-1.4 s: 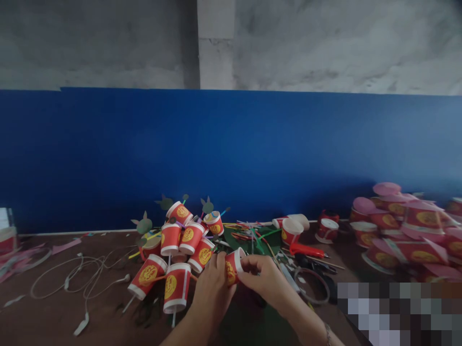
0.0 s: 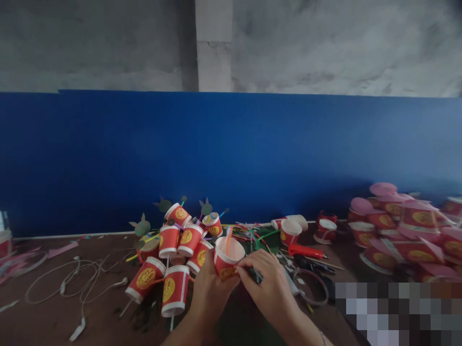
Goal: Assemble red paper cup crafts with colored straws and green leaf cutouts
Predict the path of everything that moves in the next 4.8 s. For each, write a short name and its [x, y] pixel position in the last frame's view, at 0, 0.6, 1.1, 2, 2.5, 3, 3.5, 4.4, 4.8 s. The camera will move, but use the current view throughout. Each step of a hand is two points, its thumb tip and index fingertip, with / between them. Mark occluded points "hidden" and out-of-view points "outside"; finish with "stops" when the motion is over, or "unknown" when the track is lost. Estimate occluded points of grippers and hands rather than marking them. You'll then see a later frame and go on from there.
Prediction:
red paper cup with orange and blue straws: [227, 259] [226, 259] [237, 271] [241, 275] [238, 273] [255, 303] [242, 281] [230, 262] [230, 262]
left hand: [233, 270]/[221, 255] [235, 266]/[222, 254] [229, 272]/[230, 251] [242, 287]/[239, 259] [243, 288]/[232, 255] [250, 313]/[249, 274] [244, 295]/[236, 257] [232, 275]/[226, 248] [242, 277]/[227, 252]
right hand: [242, 265]/[240, 274] [244, 269]/[243, 278] [256, 279]/[243, 288] [257, 288]/[244, 295] [253, 287]/[242, 289] [242, 259]/[240, 266] [252, 268]/[247, 267] [245, 275]/[261, 302] [236, 298]/[245, 318]

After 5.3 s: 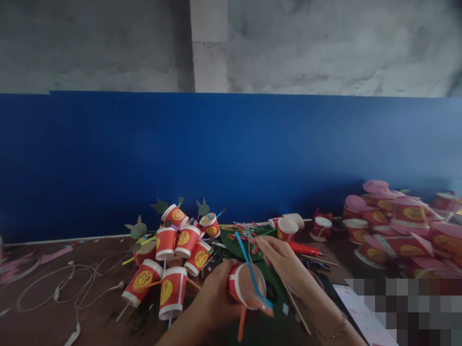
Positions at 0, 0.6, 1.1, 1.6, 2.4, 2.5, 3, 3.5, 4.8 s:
red paper cup with orange and blue straws: [245, 285] [238, 274] [239, 278] [241, 280] [239, 276] [240, 277] [237, 274] [235, 272] [241, 288]
left hand: [255, 314]/[244, 270] [241, 292]/[235, 263] [241, 295]/[237, 265] [241, 301]/[240, 268] [247, 295]/[239, 263] [250, 299]/[241, 265] unknown
right hand: [255, 238]/[250, 246] [252, 265]/[260, 282] [251, 268]/[255, 285] [249, 268]/[250, 279] [245, 258]/[248, 268] [247, 250]/[250, 262] [245, 246]/[249, 257] [263, 234]/[261, 232] [240, 276]/[235, 272]

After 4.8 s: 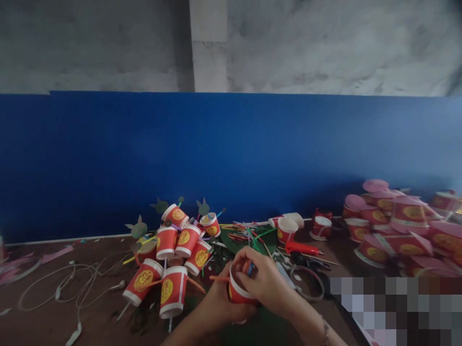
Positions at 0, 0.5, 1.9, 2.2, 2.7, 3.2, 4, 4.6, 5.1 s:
red paper cup with orange and blue straws: [242, 286] [239, 285] [239, 288] [238, 287] [233, 268] [223, 240] stops
left hand: [256, 312]/[250, 271] [253, 303]/[248, 268] [248, 304]/[250, 280] [247, 298]/[248, 274] [245, 286]/[239, 258] [206, 251]/[201, 241] [233, 329]/[243, 297] [217, 324]/[218, 292] [221, 313]/[225, 298]
right hand: [240, 275]/[235, 271] [246, 262]/[240, 254] [245, 252]/[242, 261] [243, 253]/[242, 264] [238, 272]/[240, 251] [219, 232]/[230, 226] [253, 246]/[249, 242] [233, 308]/[230, 299] [230, 308]/[223, 308]

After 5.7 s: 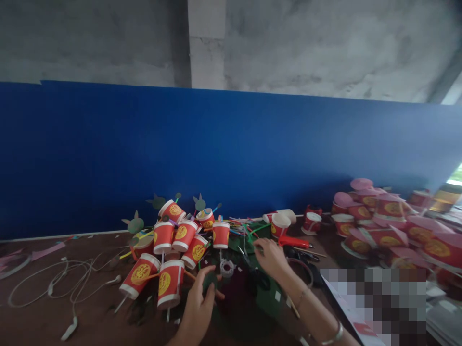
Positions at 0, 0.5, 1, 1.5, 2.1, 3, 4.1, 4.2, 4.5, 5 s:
thin roll of tape: [299, 273] [299, 273] [267, 262] [235, 252] [226, 259] [234, 253] [234, 275] [234, 274] [240, 287] [230, 277]
left hand: [216, 281]/[215, 272] [220, 271]/[223, 271] [222, 272]/[227, 274] [216, 267]/[220, 258] [218, 268]/[216, 253] [217, 271]/[215, 254] [219, 268]/[223, 271] [217, 267]/[222, 268] [224, 275]/[229, 263] [218, 266]/[220, 270]

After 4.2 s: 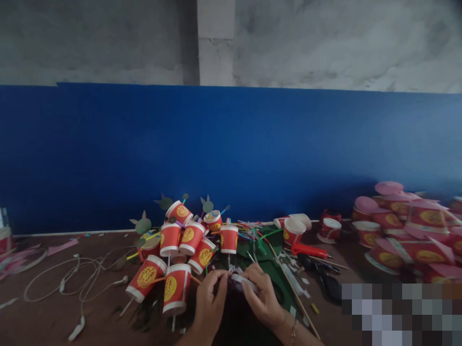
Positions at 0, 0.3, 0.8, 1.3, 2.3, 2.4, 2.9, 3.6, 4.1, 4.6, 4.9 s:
red paper cup with orange and blue straws: [229, 239] [229, 239] [229, 239] [229, 239] [229, 239] [229, 239] [229, 239] [235, 267] [238, 274] stops
thin roll of tape: [244, 284] [250, 300] [240, 288] [240, 270] [298, 268] [304, 268] stops
left hand: [225, 274]/[230, 276] [232, 284]/[237, 271] [226, 274]/[228, 278] [227, 275]/[230, 278] [220, 268]/[227, 269] [222, 269]/[228, 271] [221, 267]/[219, 255] [238, 284]/[225, 259] [240, 290]/[231, 265] stops
right hand: [242, 280]/[241, 289] [242, 274]/[243, 292] [240, 271]/[241, 272] [238, 278]/[236, 288] [280, 247]/[280, 253] [266, 253]/[263, 254] [241, 253]/[237, 258] [241, 248]/[238, 232] [242, 243]/[244, 247] stops

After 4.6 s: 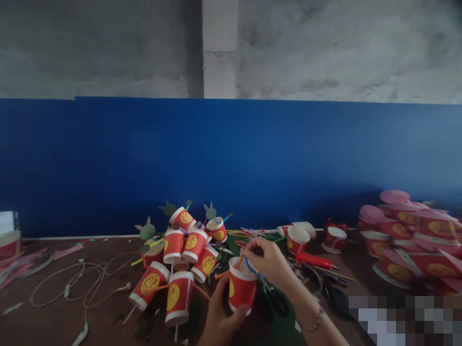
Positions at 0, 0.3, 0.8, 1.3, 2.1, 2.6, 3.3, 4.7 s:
right hand: [244, 251]/[247, 256] [244, 251]/[246, 254] [239, 252]/[241, 256] [249, 250]/[249, 254] [247, 252]/[246, 255] [241, 252]/[242, 247] [239, 249]/[239, 257] [247, 252]/[240, 245]

